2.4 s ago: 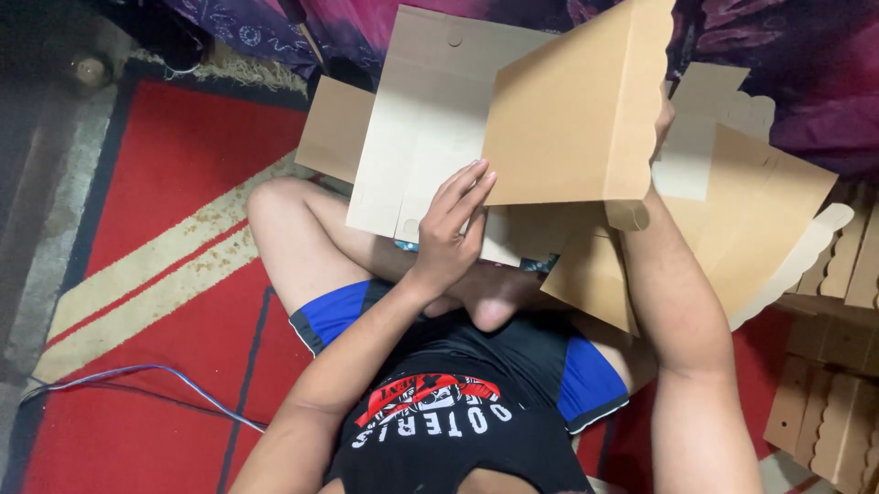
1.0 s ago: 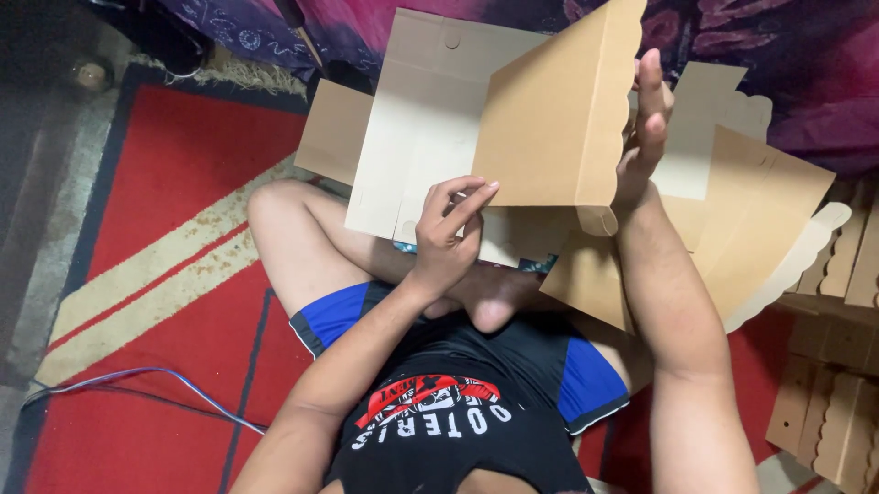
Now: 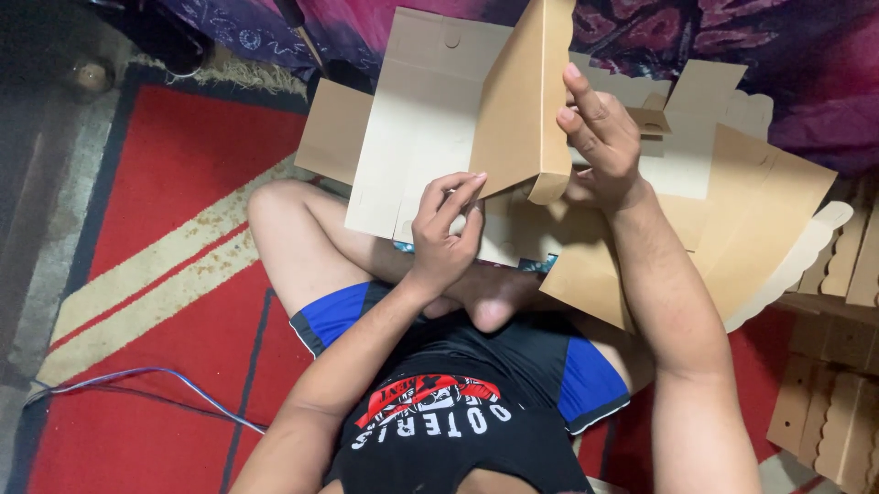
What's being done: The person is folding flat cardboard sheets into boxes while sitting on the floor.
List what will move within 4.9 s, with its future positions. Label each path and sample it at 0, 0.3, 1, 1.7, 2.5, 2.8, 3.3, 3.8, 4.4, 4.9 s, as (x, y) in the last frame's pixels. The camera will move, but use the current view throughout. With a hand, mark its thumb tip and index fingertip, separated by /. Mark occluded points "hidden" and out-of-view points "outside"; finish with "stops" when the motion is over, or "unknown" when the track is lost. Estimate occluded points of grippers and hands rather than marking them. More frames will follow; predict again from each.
scalloped brown cardboard box blank: (549, 130) (549, 131) (530, 138) (509, 136) (500, 135) (505, 146) (490, 170) (544, 208) (537, 240) (524, 220)
left hand: (475, 209)/(484, 176) (475, 210)/(484, 176) (474, 198)/(442, 162) (444, 175)/(422, 169) (426, 206)/(421, 175) (414, 191)/(401, 176) (411, 243)/(394, 209) (326, 208)/(369, 177) (471, 185)/(471, 201) (449, 179)/(454, 178)
right hand: (538, 146)/(553, 109) (541, 147)/(553, 106) (569, 115)/(578, 69) (527, 138)/(524, 93) (527, 189)/(522, 103) (535, 205)/(519, 133) (526, 252)/(508, 211) (621, 270)/(611, 270) (627, 292)/(620, 302) (684, 270)/(733, 241)

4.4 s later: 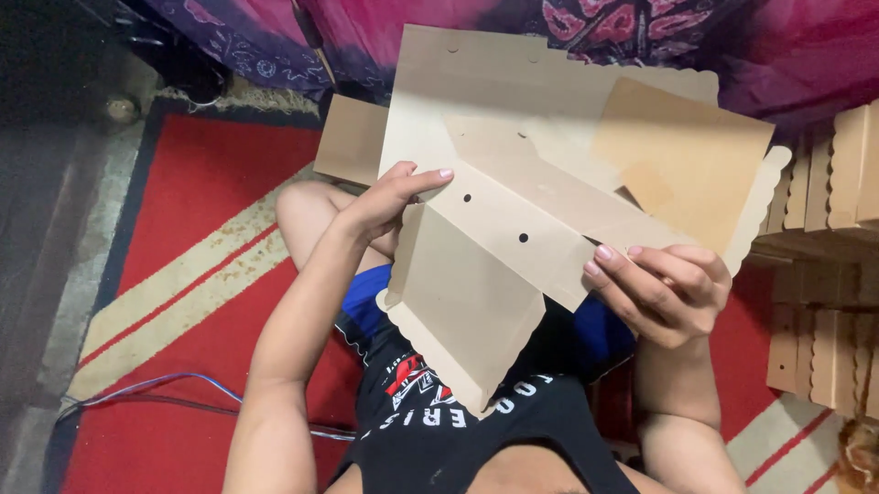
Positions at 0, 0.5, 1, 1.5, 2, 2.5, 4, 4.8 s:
scalloped brown cardboard box blank: (505, 220) (491, 202) (488, 194) (521, 143) (489, 99) (483, 112) (475, 130) (473, 113)
left hand: (439, 176)/(442, 193) (415, 170)/(421, 169) (436, 189)/(429, 198) (427, 152)/(429, 165) (425, 114)/(361, 72) (433, 211)/(415, 164) (451, 256)/(415, 208) (445, 208)/(447, 173)
right hand: (592, 256)/(586, 265) (642, 230)/(683, 199) (567, 205)/(577, 188) (644, 160)/(668, 157) (579, 132)/(620, 88) (532, 224)/(556, 176) (511, 244)/(574, 188) (491, 225)/(501, 177)

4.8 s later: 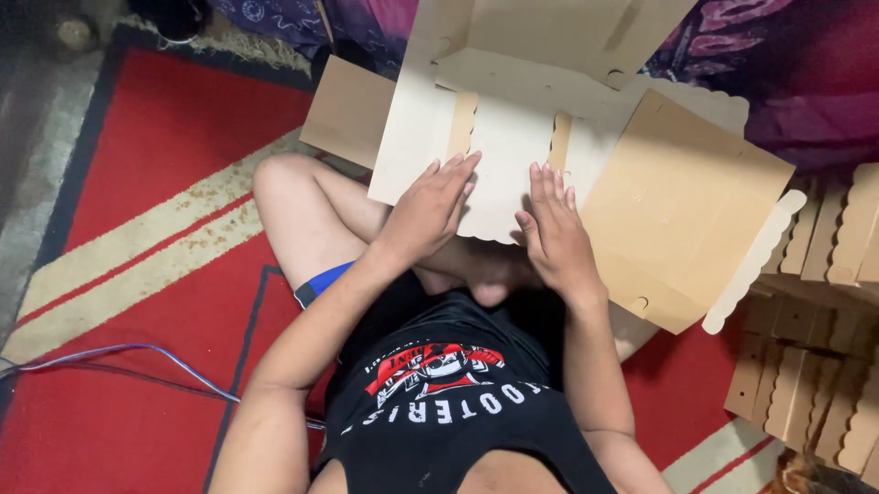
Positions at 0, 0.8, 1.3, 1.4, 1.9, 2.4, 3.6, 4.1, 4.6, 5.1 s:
scalloped brown cardboard box blank: (522, 89) (527, 62) (523, 54) (524, 57) (523, 58) (521, 58) (521, 101) (521, 108) (520, 93) (517, 62)
left hand: (473, 188)/(480, 150) (513, 137)/(504, 79) (516, 125)/(493, 76) (514, 126)/(492, 81) (510, 119)/(477, 82) (509, 121)/(477, 81) (513, 127)/(475, 80) (513, 125)/(477, 79) (508, 123)/(477, 76) (502, 102)/(449, 62)
right hand: (515, 214)/(533, 164) (508, 167)/(537, 104) (518, 124)/(547, 77) (514, 118)/(547, 75) (530, 105)/(561, 75) (514, 109)/(547, 75) (587, 106)/(587, 77) (596, 110)/(593, 74) (521, 110)/(556, 76) (517, 116)/(550, 83)

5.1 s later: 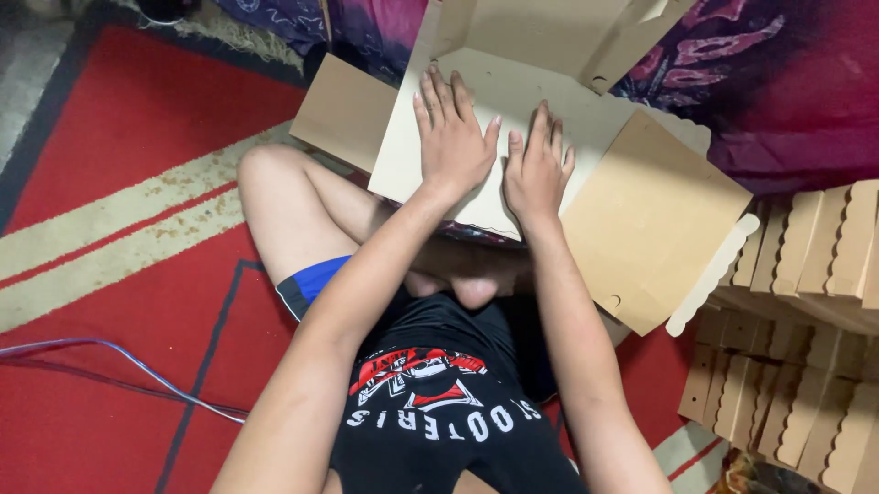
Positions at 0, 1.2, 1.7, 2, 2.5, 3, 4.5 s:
scalloped brown cardboard box blank: (515, 85) (524, 86) (527, 85) (531, 74) (532, 87) (513, 104) (497, 113)
left hand: (498, 120)/(450, 78) (461, 89)/(459, 57) (465, 53)/(439, 25) (461, 43)/(456, 8) (467, 43)/(484, 2) (458, 35)/(445, 20) (432, 69)/(421, 45)
right hand: (512, 135)/(543, 108) (608, 143)/(626, 119) (615, 139)/(616, 121) (610, 134)/(619, 126) (611, 131)/(614, 117) (604, 133)/(612, 114) (575, 132)/(591, 111)

